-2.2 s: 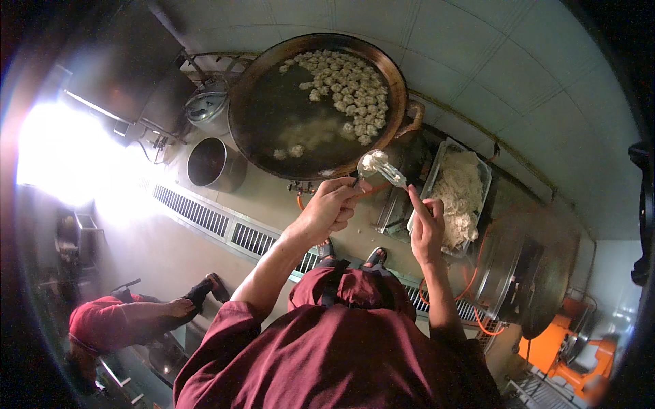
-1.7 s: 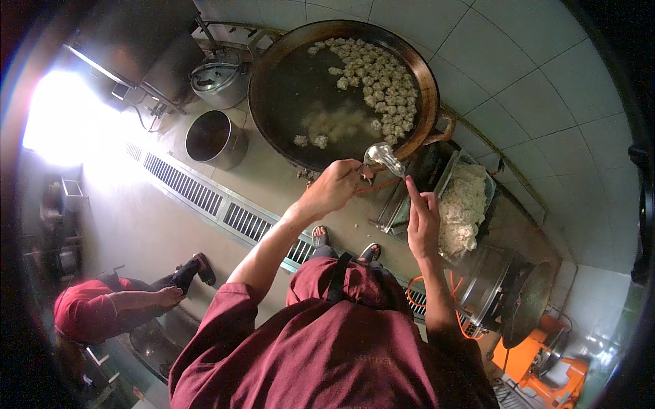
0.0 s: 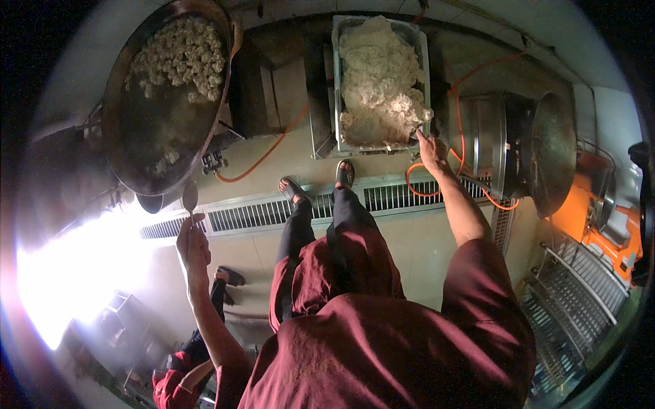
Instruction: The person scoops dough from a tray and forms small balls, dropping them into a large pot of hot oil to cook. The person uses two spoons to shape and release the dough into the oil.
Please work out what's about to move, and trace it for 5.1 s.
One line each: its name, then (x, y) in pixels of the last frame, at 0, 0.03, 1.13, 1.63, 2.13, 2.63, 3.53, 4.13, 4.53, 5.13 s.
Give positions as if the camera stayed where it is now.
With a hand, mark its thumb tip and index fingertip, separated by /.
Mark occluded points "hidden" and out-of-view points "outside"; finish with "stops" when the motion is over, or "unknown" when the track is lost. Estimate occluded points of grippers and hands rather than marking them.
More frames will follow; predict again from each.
metal spoon: (190, 207) (192, 208) (210, 208) (217, 200) (220, 188) (233, 176) (163, 245) (134, 216) (130, 200) (128, 187)
metal fork: (416, 129) (415, 130) (411, 137) (391, 148) (387, 149) (367, 153) (248, 179) (192, 173) (159, 164) (138, 168)
small lump of dough: hidden hidden (401, 141) (379, 143) (379, 142) (356, 143) (189, 189) (142, 177) (123, 183) (127, 178)
left hand: (194, 225)/(203, 215) (196, 226)/(204, 217) (213, 227)/(221, 218) (219, 219)/(228, 211) (221, 206)/(231, 198) (232, 197)/(244, 187) (162, 263)/(174, 253) (141, 235)/(147, 227) (136, 218)/(143, 211) (131, 204)/(141, 193)
right hand: (421, 138)/(423, 134) (421, 140)/(423, 135) (412, 145)/(415, 147) (396, 150)/(393, 145) (391, 156)/(393, 150) (377, 158)/(371, 153) (262, 200)/(243, 187) (225, 197)/(194, 181) (191, 198)/(163, 180) (162, 181)/(140, 172)

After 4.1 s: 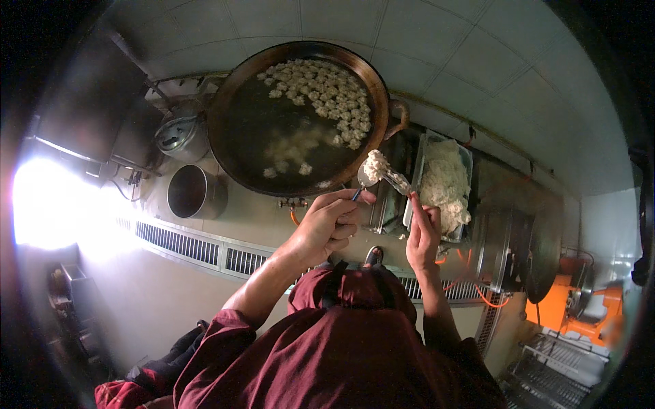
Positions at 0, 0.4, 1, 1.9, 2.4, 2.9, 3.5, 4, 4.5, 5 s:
metal spoon: (362, 185) (335, 172) (301, 163) (256, 168) (322, 183) (357, 204) (361, 208) (358, 209) (381, 210) (445, 210)
metal fork: (404, 188) (387, 167) (340, 156) (439, 177) (462, 229) (458, 231) (453, 233) (447, 235) (451, 219) (447, 200)
small lump of dough: (375, 166) (346, 155) (310, 154) hidden hidden hidden hidden hidden hidden hidden
small lump of dough: hidden hidden hidden hidden hidden hidden hidden (442, 234) (442, 210) (435, 184)
left hand: (355, 204)/(371, 200) (329, 190)/(344, 189) (295, 179)/(308, 177) (252, 187)/(259, 181) (318, 201)/(324, 198) (357, 221)/(360, 219) (361, 225)/(363, 223) (359, 228)/(361, 225) (383, 226)/(381, 226) (435, 226)/(447, 223)
right hand: (418, 214)/(416, 193) (398, 203)/(392, 179) (368, 180)/(352, 161) (443, 198)/(442, 190) (462, 240)/(462, 235) (460, 236)/(459, 244) (453, 241)/(452, 239) (450, 241)/(450, 240) (458, 229)/(454, 223) (449, 224)/(451, 206)

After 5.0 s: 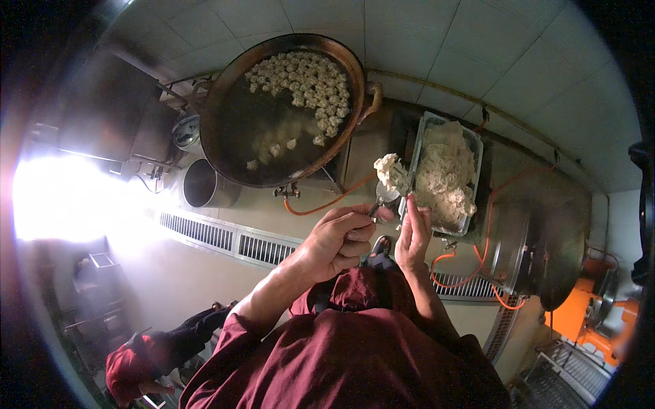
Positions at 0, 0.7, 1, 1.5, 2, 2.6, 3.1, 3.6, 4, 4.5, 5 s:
metal spoon: (381, 200) (282, 182) (270, 175) (260, 181) (270, 168) (257, 164) (256, 159) (253, 156) (249, 136) (247, 183) (337, 216)
metal fork: (405, 188) (356, 183) (335, 173) (328, 174) (317, 156) (298, 150) (284, 146) (265, 150) (275, 138) (474, 204) (457, 225)
small lump of dough: (389, 170) (288, 161) (287, 154) (284, 158) (279, 152) (264, 149) (261, 147) (255, 151) hidden hidden hidden
left hand: (366, 218)/(385, 216) (276, 200)/(290, 196) (266, 194)/(280, 189) (255, 193)/(267, 190) (261, 186)/(275, 185) (252, 175)/(263, 171) (251, 174)/(265, 171) (248, 162)/(254, 164) (251, 156)/(252, 153) (246, 199)/(254, 197) (331, 232)/(337, 233)
right hand: (410, 216)/(409, 195) (365, 211)/(358, 191) (349, 202)/(340, 180) (340, 201)/(331, 180) (335, 190)/(320, 167) (324, 178)/(303, 158) (305, 174)/(293, 154) (292, 162)/(273, 148) (299, 152)/(283, 140) (464, 221)/(467, 216) (448, 235)/(456, 229)

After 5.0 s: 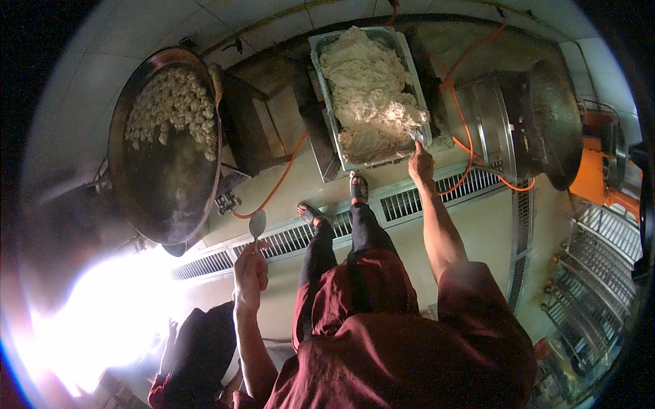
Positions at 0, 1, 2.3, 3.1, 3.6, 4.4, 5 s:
metal spoon: (256, 232) (272, 225) (204, 286) (171, 256) (171, 260) (161, 227) (147, 229)
metal fork: (418, 139) (399, 139) (263, 210) (218, 205) (227, 192) (187, 194) (156, 209)
small lump of dough: hidden (399, 129) (216, 228) (173, 220) (177, 212) (155, 207) (146, 221)
left hand: (257, 254)/(266, 247) (272, 244)/(280, 238) (208, 304)/(217, 296) (178, 274)/(190, 266) (173, 269)/(178, 266) (168, 240)/(178, 233) (152, 243)/(161, 232)
right hand: (412, 155)/(419, 143) (400, 152)/(401, 139) (287, 233)/(266, 217) (263, 231)/(229, 216) (263, 211)/(234, 198) (233, 203)/(188, 200) (186, 216)/(160, 215)

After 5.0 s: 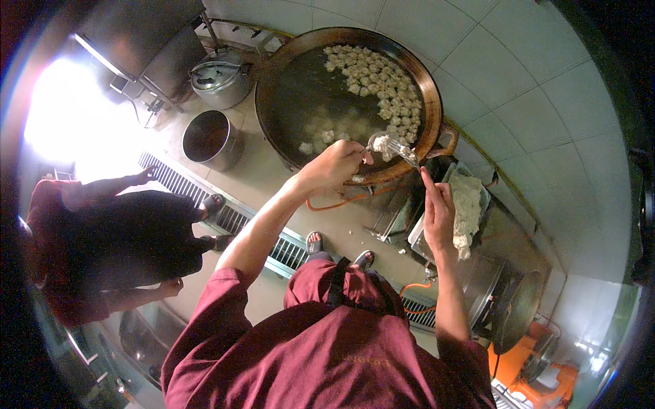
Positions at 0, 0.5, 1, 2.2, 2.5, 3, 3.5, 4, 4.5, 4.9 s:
metal spoon: (369, 147) (339, 133) (318, 152) (402, 259) (411, 257) (445, 249) (469, 259) (465, 244) (454, 246) (458, 247)
metal fork: (411, 158) (360, 140) (442, 189) (440, 254) (439, 250) (468, 256) (465, 250) (473, 254) (466, 265) (465, 263)
small lump of dough: (384, 145) (346, 135) hidden hidden hidden hidden hidden hidden hidden hidden
small lump of dough: hidden hidden hidden hidden (446, 242) (466, 242) (470, 240) (473, 233) (465, 243) (466, 240)
left hand: (365, 159)/(368, 162) (332, 143)/(329, 142) (311, 169)/(319, 170) (399, 269)/(397, 272) (408, 268)/(405, 271) (439, 260)/(441, 259) (460, 268)/(467, 268) (456, 254)/(461, 255) (449, 252)/(449, 255) (454, 255)/(455, 257)
right hand: (428, 192)/(422, 170) (389, 160)/(372, 141) (441, 216)/(444, 204) (436, 259)/(441, 253) (436, 255)/(438, 250) (467, 275)/(469, 262) (459, 270)/(468, 256) (468, 281)/(476, 265) (467, 287)/(469, 272) (463, 282)/(466, 271)

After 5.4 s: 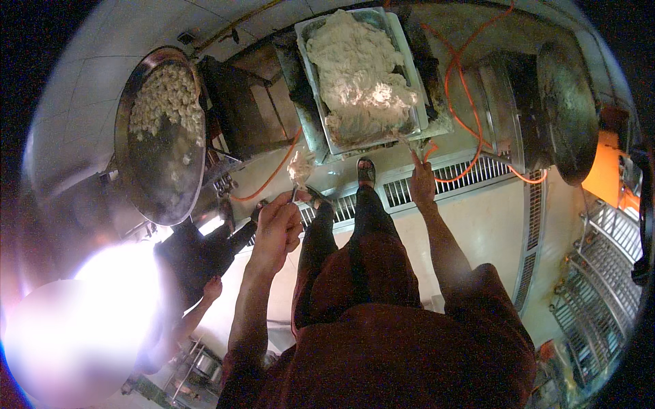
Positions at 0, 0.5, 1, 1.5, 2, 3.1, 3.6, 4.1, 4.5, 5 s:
metal spoon: (297, 183) (286, 185) (237, 217) (181, 234) (164, 230) (174, 185) (167, 187) (171, 172) (170, 200) (281, 198)
metal fork: (409, 145) (421, 155) (294, 178) (217, 194) (192, 193) (168, 191) (168, 188) (166, 174) (223, 132) (413, 119)
small lump of dough: (300, 166) (287, 167) (246, 179) (182, 204) (160, 204) (163, 186) (163, 188) (169, 177) hidden hidden
left hand: (293, 204)/(306, 196) (282, 206)/(296, 196) (237, 237)/(242, 225) (190, 252)/(188, 240) (171, 243)/(171, 234) (181, 204)/(183, 194) (174, 201)/(170, 191) (172, 180)/(169, 176) (171, 215)/(172, 209) (273, 220)/(278, 217)
right hand: (415, 167)/(414, 152) (423, 163)/(424, 156) (342, 184)/(308, 179) (258, 202)/(224, 199) (220, 222)/(202, 201) (200, 208)/(173, 198) (196, 185)/(165, 190) (185, 166)/(167, 170) (248, 158)/(241, 144) (415, 141)/(414, 128)

